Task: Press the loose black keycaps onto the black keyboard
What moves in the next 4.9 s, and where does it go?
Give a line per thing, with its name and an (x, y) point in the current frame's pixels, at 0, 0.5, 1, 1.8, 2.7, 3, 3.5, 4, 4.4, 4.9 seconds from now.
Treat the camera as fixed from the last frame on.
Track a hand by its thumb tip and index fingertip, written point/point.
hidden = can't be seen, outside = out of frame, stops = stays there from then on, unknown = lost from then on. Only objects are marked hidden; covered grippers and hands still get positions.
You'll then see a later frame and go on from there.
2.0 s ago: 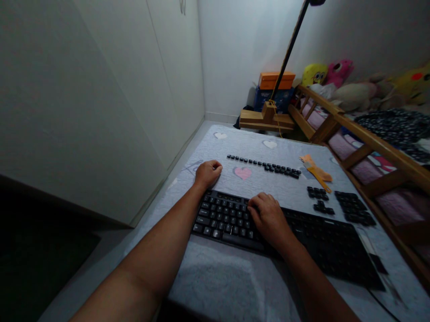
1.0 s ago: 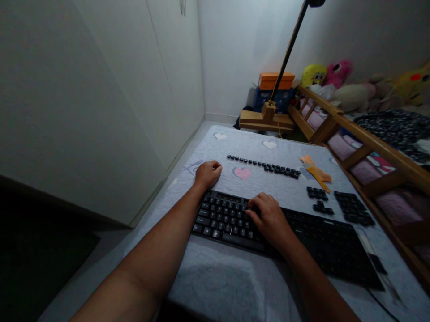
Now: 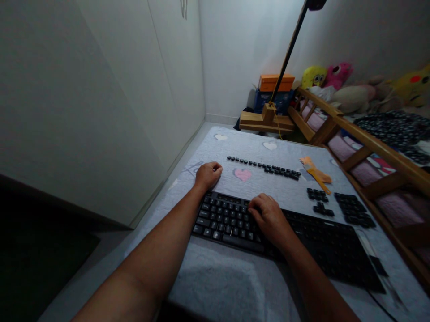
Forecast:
black keycap: (267, 170) (267, 170) (267, 170) (267, 170) (267, 170) (267, 170) (267, 170) (266, 169) (265, 173) (265, 207)
right hand: (252, 209)/(250, 212) (252, 209)/(251, 212) (251, 209)/(249, 212) (255, 207)/(252, 207) (262, 203)/(260, 203) (271, 186)/(270, 186) (272, 172)/(269, 169) (268, 170)/(266, 168) (268, 176)/(265, 173) (267, 213)/(263, 209)

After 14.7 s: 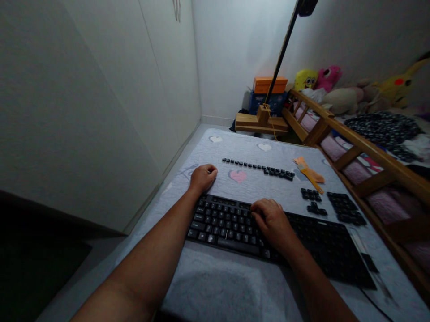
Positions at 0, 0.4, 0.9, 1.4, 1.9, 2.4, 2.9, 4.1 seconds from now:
black keycap: (267, 173) (267, 173) (267, 173) (267, 173) (266, 171) (266, 171) (263, 183) (260, 213)
right hand: (256, 213)/(251, 213) (269, 201)/(266, 202) (273, 180)/(270, 176) (269, 174)/(266, 171) (268, 173)/(266, 171) (268, 173)/(267, 172) (265, 187)/(263, 185) (262, 214)/(258, 215)

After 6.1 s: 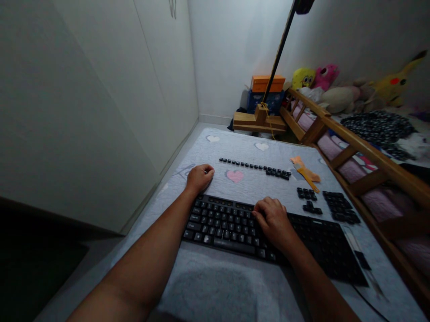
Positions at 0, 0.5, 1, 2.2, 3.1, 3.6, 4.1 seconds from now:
black keycap: (269, 174) (269, 174) (269, 174) (269, 174) (269, 171) (269, 172) (274, 210)
right hand: (256, 212)/(254, 215) (255, 213)/(254, 215) (254, 213)/(253, 215) (268, 203)/(265, 203) (270, 173)/(268, 170) (269, 175)/(268, 172) (274, 212)/(271, 208)

